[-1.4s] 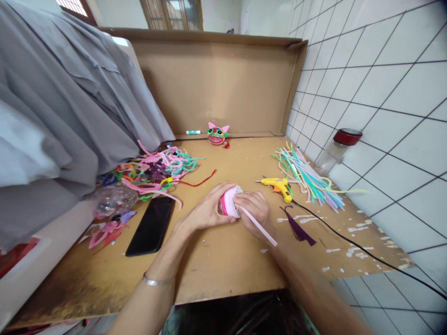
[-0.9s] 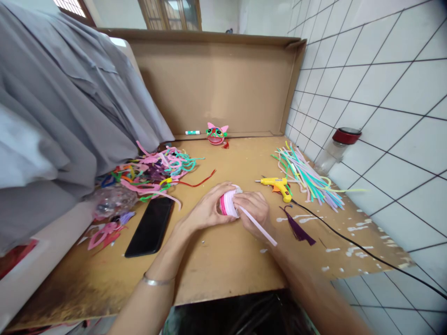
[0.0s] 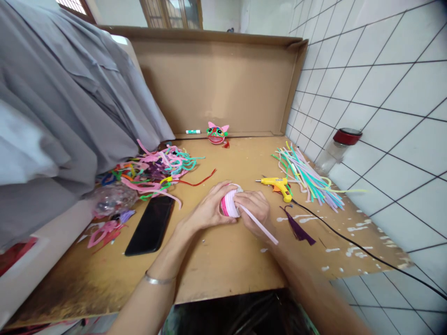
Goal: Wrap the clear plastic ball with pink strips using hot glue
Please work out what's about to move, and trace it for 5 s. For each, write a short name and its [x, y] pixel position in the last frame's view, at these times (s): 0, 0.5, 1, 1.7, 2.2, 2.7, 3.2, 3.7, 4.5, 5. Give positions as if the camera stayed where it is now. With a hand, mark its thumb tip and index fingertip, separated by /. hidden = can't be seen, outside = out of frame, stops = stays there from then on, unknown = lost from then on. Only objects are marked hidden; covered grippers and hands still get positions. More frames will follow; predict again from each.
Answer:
yellow hot glue gun: [278, 185] [278, 185] [278, 185] [277, 183] [276, 177] [257, 178] [254, 180] stops
light pink pipe cleaner strip: [257, 222] [250, 228] [235, 231] [214, 205] [209, 200] stops
left hand: [236, 222]/[238, 189] [236, 219]/[238, 189] [236, 217]/[238, 188] [231, 214]/[228, 186] [229, 217]/[229, 189] stops
right hand: [241, 205]/[232, 203] [238, 205]/[232, 202] [237, 206]/[231, 199] [272, 185]/[287, 185] [275, 183]/[280, 185] [261, 189]/[265, 183] [258, 190]/[262, 185] stops

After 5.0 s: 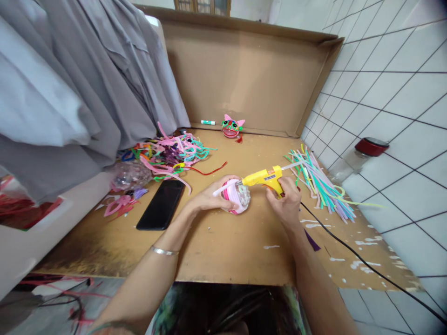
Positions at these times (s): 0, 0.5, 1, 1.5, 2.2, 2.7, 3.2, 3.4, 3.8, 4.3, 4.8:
yellow hot glue gun: [265, 179] [266, 178] [265, 178] [267, 178] [291, 172] [284, 184] [288, 186] stops
light pink pipe cleaner strip: [221, 189] [222, 190] [222, 189] [221, 190] [221, 190] [225, 190] [236, 195] [256, 190] [263, 204] [258, 211] [257, 213]
right hand: [271, 188]/[272, 186] [272, 188]/[272, 185] [268, 188]/[271, 186] [269, 187]/[273, 185] [284, 181]/[289, 186] [283, 186]/[292, 183] [236, 192]/[228, 191] [245, 189]/[240, 190] [247, 193]/[242, 195] [247, 197]/[243, 198] [246, 198]/[243, 200]

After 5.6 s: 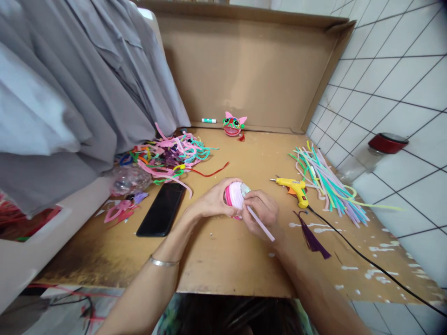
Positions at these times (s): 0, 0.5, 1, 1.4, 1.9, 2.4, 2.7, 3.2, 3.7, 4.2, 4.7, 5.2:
light pink pipe cleaner strip: [260, 222] [258, 223] [258, 223] [259, 224] [256, 227] [252, 234] [251, 236] stops
left hand: [239, 214]/[240, 183] [241, 212]/[241, 184] [238, 193]/[241, 184] [239, 197]/[240, 184] [238, 198]/[242, 185] stops
right hand: [247, 206]/[243, 208] [247, 206]/[243, 208] [247, 206]/[242, 209] [246, 206]/[242, 210] [245, 208]/[241, 209] [257, 204]/[242, 194] [253, 205]/[239, 195] [254, 207]/[239, 195] [255, 204]/[240, 194] [258, 195]/[250, 191] [254, 193]/[242, 185] [248, 196]/[239, 191]

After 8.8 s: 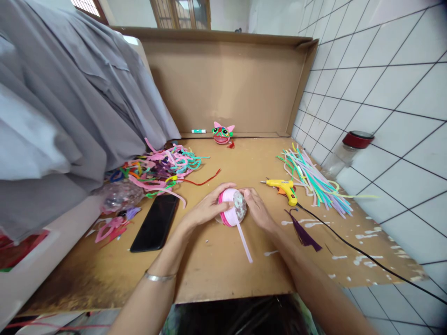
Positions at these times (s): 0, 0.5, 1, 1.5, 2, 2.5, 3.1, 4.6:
light pink pipe cleaner strip: [244, 240] [244, 240] [244, 240] [247, 242] [247, 245] [248, 242] [248, 241] [241, 231]

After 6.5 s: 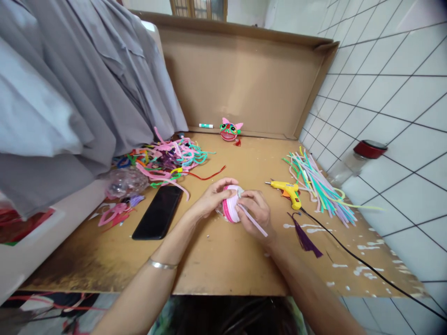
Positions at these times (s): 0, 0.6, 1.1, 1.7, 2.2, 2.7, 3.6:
light pink pipe cleaner strip: [253, 220] [250, 220] [254, 216] [255, 212] [256, 211] [253, 212] [238, 182]
left hand: [235, 193]/[237, 186] [238, 189]/[239, 190] [234, 206]/[241, 187] [238, 202]/[243, 189] [243, 219]/[244, 189] [247, 222]/[245, 189] [244, 210]/[242, 190]
right hand: [239, 208]/[235, 205] [239, 208]/[238, 201] [244, 206]/[240, 200] [245, 203]/[242, 198] [246, 203]/[242, 197] [245, 202]/[243, 196] [248, 195]/[245, 189]

